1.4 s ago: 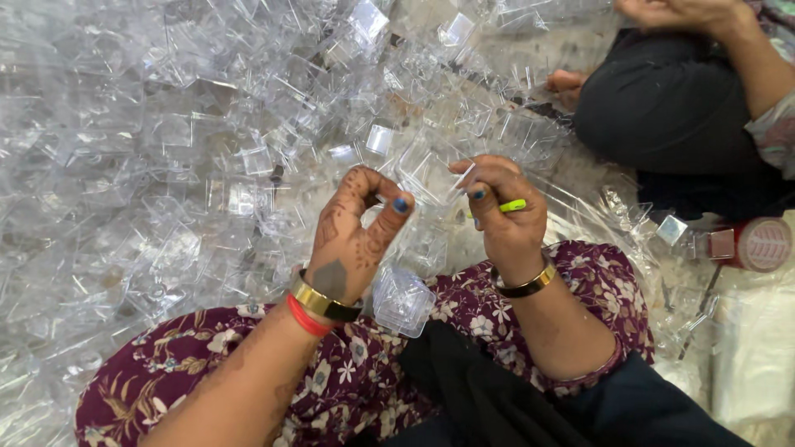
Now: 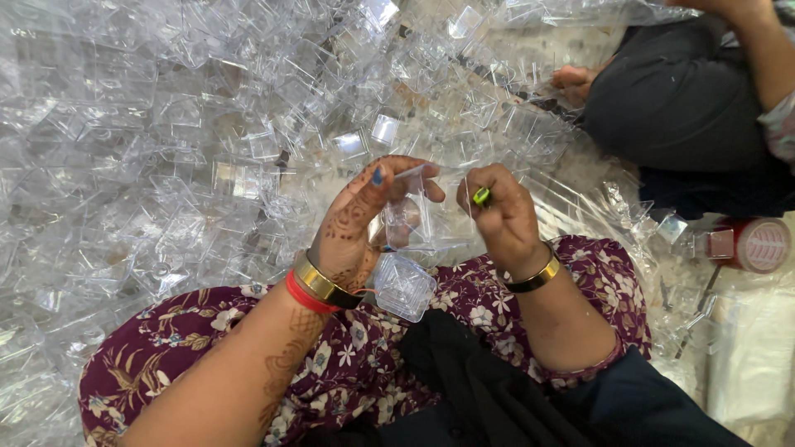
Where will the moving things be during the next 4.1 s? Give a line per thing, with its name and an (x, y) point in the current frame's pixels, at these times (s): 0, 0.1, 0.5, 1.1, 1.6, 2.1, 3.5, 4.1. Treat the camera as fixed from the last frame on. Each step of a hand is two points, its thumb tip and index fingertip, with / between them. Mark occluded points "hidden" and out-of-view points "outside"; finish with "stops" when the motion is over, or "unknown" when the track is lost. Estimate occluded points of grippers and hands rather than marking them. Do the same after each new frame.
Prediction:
clear plastic box: (419, 209) (426, 212) (423, 207) (423, 251) (414, 241) (435, 195) (456, 245) (444, 247)
small neon green cutter: (481, 196) (478, 200) (468, 224) (469, 213) (483, 237) (479, 191) (492, 234) (470, 236)
left hand: (381, 171)/(426, 170) (387, 174)/(429, 176) (396, 177)/(417, 172) (414, 196)/(435, 210) (412, 182)/(430, 220) (405, 170)/(417, 164) (426, 264)/(445, 219) (420, 267)/(455, 207)
right hand: (484, 222)/(471, 196) (477, 257)/(468, 201) (448, 242)/(468, 222) (462, 300)/(467, 210) (467, 274)/(481, 230) (472, 210)/(456, 148) (487, 272)/(470, 215) (463, 272)/(457, 215)

